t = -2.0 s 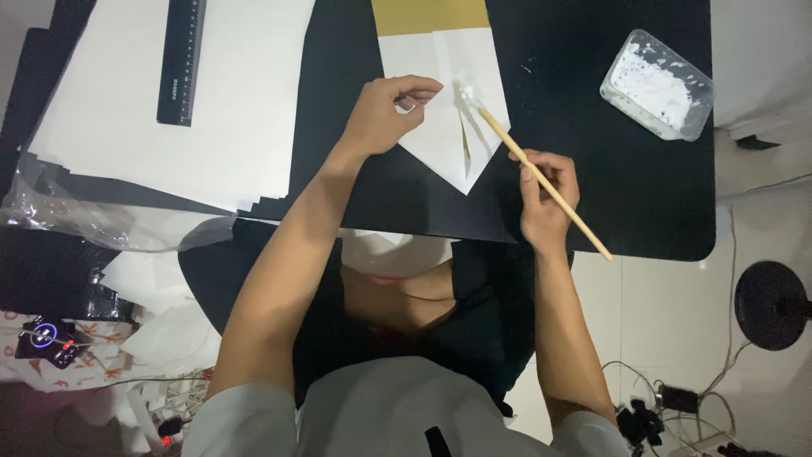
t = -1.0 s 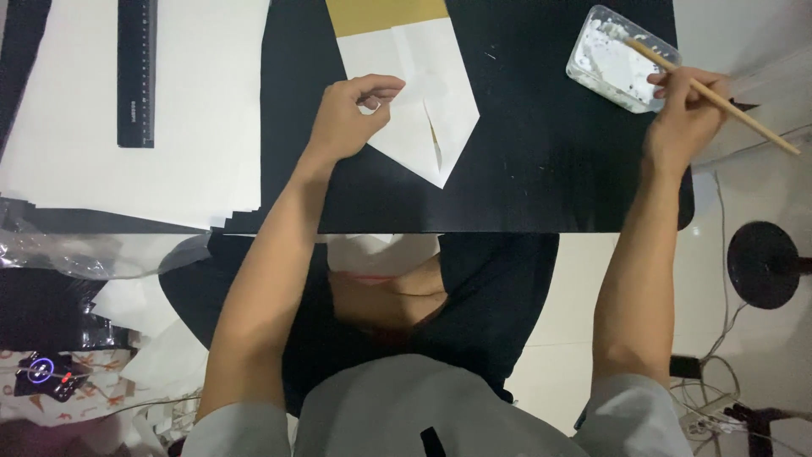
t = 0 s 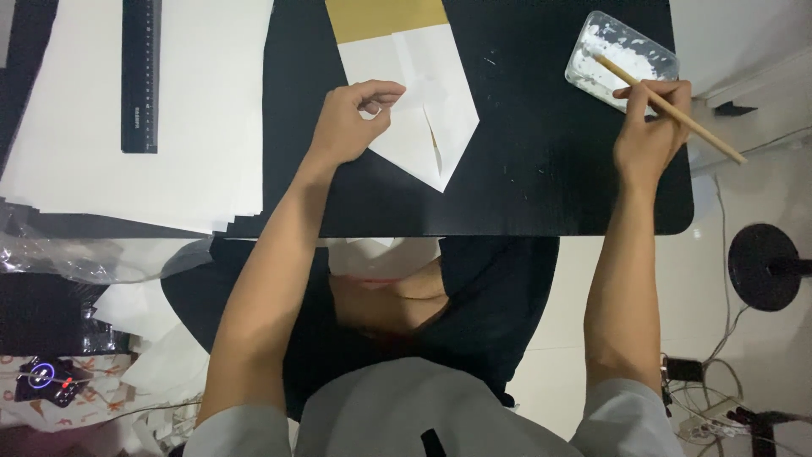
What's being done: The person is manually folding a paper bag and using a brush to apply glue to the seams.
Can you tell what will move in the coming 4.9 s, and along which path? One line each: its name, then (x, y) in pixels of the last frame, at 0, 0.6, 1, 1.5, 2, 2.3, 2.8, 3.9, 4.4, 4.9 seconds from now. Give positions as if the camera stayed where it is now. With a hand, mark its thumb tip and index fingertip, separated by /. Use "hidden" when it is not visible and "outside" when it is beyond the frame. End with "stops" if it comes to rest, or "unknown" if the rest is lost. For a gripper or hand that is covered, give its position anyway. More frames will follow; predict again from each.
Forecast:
wooden-handled glue brush: (660, 103) (616, 130) (512, 165) (502, 174) stops
right hand: (641, 86)/(644, 91) (606, 117)/(611, 116) (496, 157)/(505, 149) (482, 166)/(487, 159) (483, 166)/(488, 158) (483, 163)/(488, 156) (480, 164)/(488, 158) (473, 169)/(477, 163) (474, 168)/(481, 163) (480, 166)/(486, 161)

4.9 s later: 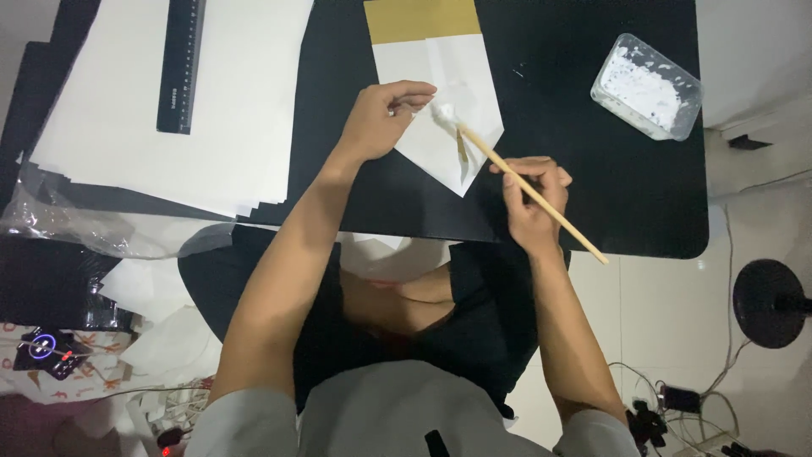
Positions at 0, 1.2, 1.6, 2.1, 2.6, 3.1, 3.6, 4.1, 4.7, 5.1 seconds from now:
white paper bag with gold band: (436, 85) (434, 87) (433, 86) (435, 88) (435, 89) (431, 98) (432, 94) (432, 95) (423, 104) (423, 103)
wooden-handled glue brush: (521, 183) (512, 189) (520, 184) (530, 180) (520, 186) (754, 159) (789, 97) (766, 86) (729, 115) (649, 93)
left hand: (407, 113)/(430, 92) (400, 106)/(420, 81) (397, 117)/(431, 80) (398, 117)/(431, 77) (398, 119)/(432, 81) (417, 139)/(429, 95) (428, 140)/(426, 96) (437, 144)/(420, 99) (430, 136)/(435, 103) (428, 128)/(432, 102)
right hand: (503, 174)/(509, 169) (494, 181)/(498, 178) (500, 174)/(509, 170) (513, 169)/(520, 163) (500, 175)/(503, 171) (748, 135)/(748, 135) (763, 84)/(751, 87) (731, 78)/(734, 79) (750, 116)/(727, 108) (652, 89)/(635, 89)

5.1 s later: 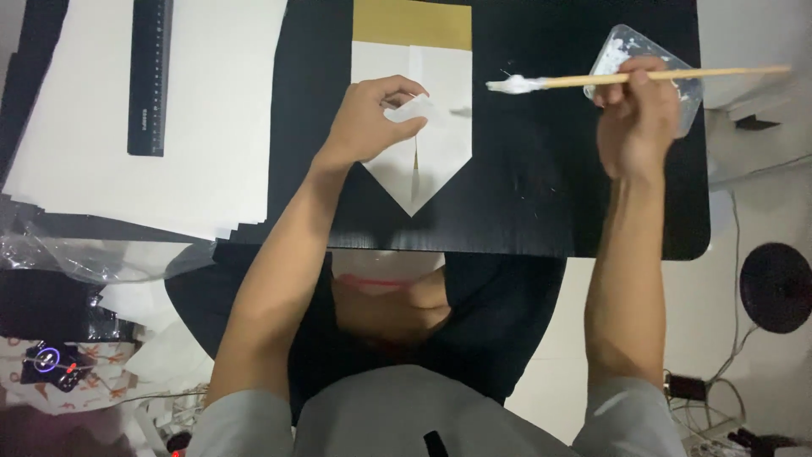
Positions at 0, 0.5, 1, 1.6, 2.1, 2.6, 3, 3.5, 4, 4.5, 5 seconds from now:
wooden-handled glue brush: (638, 77) (584, 59) (581, 62) (583, 61) (583, 65) (587, 62) (584, 65) (587, 69) (599, 71) (615, 79) (715, 135)
left hand: (419, 124)/(421, 98) (413, 123)/(420, 101) (415, 120)/(423, 100) (415, 118)/(424, 98) (416, 119)/(425, 99) (415, 120)/(425, 98) (416, 116)/(425, 96) (417, 117)/(428, 96) (416, 117)/(427, 98) (413, 117)/(422, 98) (384, 150)/(391, 109)
right hand: (641, 73)/(624, 73) (571, 65)/(567, 67) (557, 70)/(552, 71) (558, 70)/(554, 70) (557, 75)/(554, 74) (553, 74)/(552, 76) (555, 73)/(553, 71) (553, 76)/(552, 73) (575, 75)/(572, 69) (566, 80)/(566, 82) (692, 124)/(691, 125)

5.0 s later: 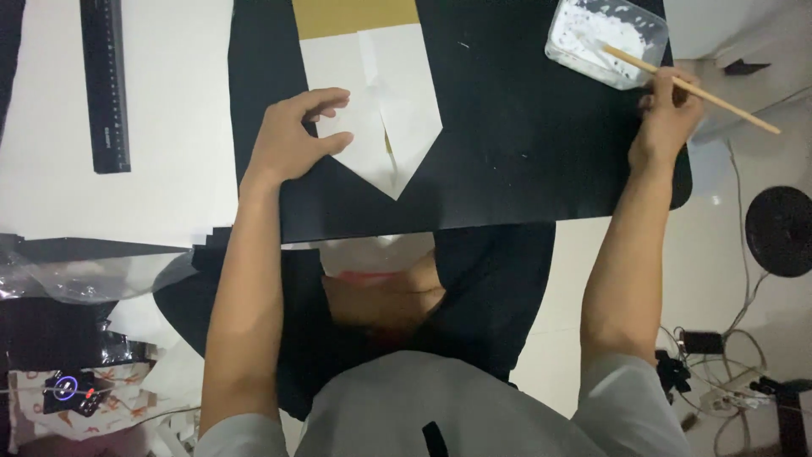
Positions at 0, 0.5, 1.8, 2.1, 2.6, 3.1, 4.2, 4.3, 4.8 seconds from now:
white paper bag with gold band: (373, 83) (364, 71) (354, 63) (352, 61) (354, 61) (355, 59) (360, 57) (361, 59) (354, 61)
wooden-handled glue brush: (679, 83) (644, 62) stops
left hand: (344, 141)/(344, 97) (342, 126)/(339, 93) (340, 113)/(346, 98) (346, 118)/(357, 107) (354, 122)/(364, 115) (347, 124)/(364, 115) (355, 137)/(370, 127) (359, 153)/(373, 141) (359, 158)/(374, 142)
right hand: (663, 73)/(663, 75) (641, 83)/(638, 87) (402, 105)/(392, 86) (400, 105)/(388, 93) (402, 121)/(383, 120) (406, 110)/(389, 101) (426, 135)/(406, 127) (424, 147)/(404, 140) (418, 144)/(391, 134)

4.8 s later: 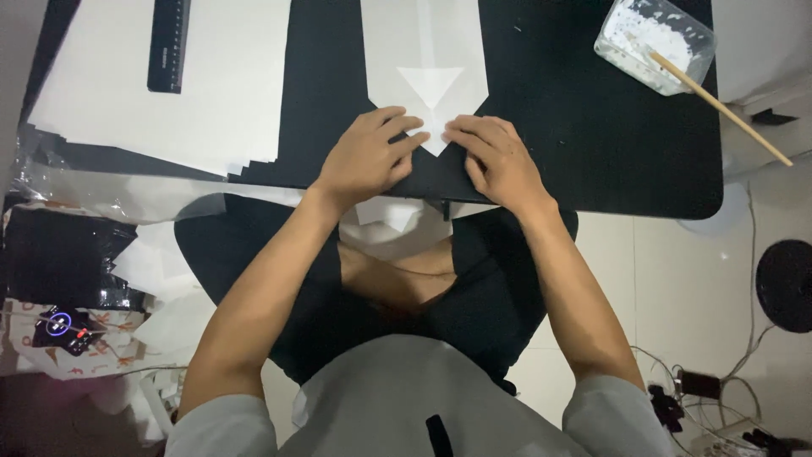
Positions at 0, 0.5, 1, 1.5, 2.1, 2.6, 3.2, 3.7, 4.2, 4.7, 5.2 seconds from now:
white paper bag with gold band: (425, 53) (428, 54) (429, 58) (429, 52) (428, 53) (429, 54) (435, 58) (429, 56) (426, 57) (427, 56) (433, 97)
left hand: (409, 151)/(425, 137) (406, 152)/(429, 134) (406, 157)/(429, 152) (409, 162)/(431, 155) (411, 164)/(428, 158) (410, 158)/(430, 155) (423, 156)/(422, 135) (433, 181)/(429, 140) (430, 180)/(438, 158) (431, 177)/(436, 155) (414, 193)/(409, 185)
right hand: (469, 148)/(444, 133) (470, 143)/(443, 132) (466, 148)/(456, 143) (464, 155)/(446, 156) (465, 152)/(446, 145) (466, 156)/(448, 163) (454, 164)/(460, 134) (450, 165)/(460, 131) (451, 178)/(441, 157) (451, 175)/(442, 155) (459, 204)/(457, 178)

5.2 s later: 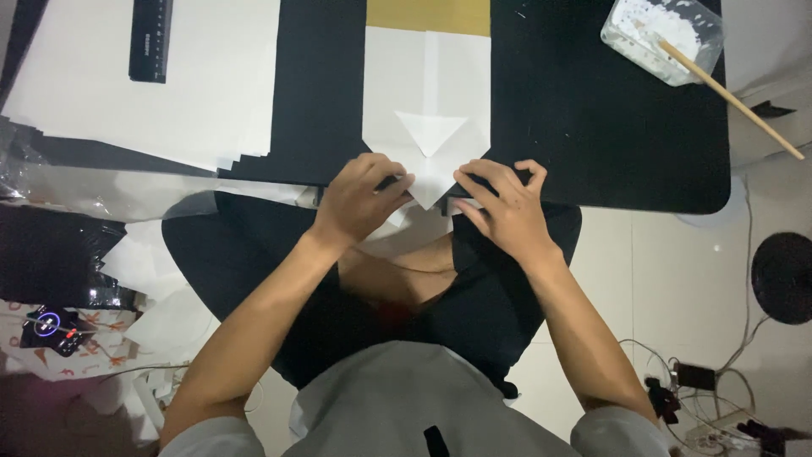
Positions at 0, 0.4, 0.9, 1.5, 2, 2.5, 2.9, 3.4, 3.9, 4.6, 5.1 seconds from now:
white paper bag with gold band: (428, 89) (424, 98) (429, 98) (427, 93) (417, 82) (415, 80) (422, 71) (418, 69) (423, 71) (426, 71) (432, 58)
wooden-handled glue brush: (719, 89) (719, 89) (719, 89) (719, 89) (719, 89) (719, 89) (719, 89) outside outside outside (811, 14)
left hand: (410, 189)/(404, 182) (407, 189)/(412, 195) (454, 194)/(445, 192) (417, 179)/(409, 179) (413, 158)/(433, 154) (404, 160)/(430, 141) (410, 168)/(409, 167) (403, 174)/(410, 168) (413, 177)/(418, 171) (413, 179)/(421, 171) (421, 175)/(423, 148)
right hand: (456, 199)/(453, 174) (460, 191)/(461, 185) (459, 186)/(460, 186) (461, 176)/(470, 183) (443, 179)/(441, 168) (489, 181)/(497, 155) (712, 103)/(749, 100) (800, 24)/(796, 18) (781, 19)/(780, 13) (778, 5)/outside outside/(806, 36)

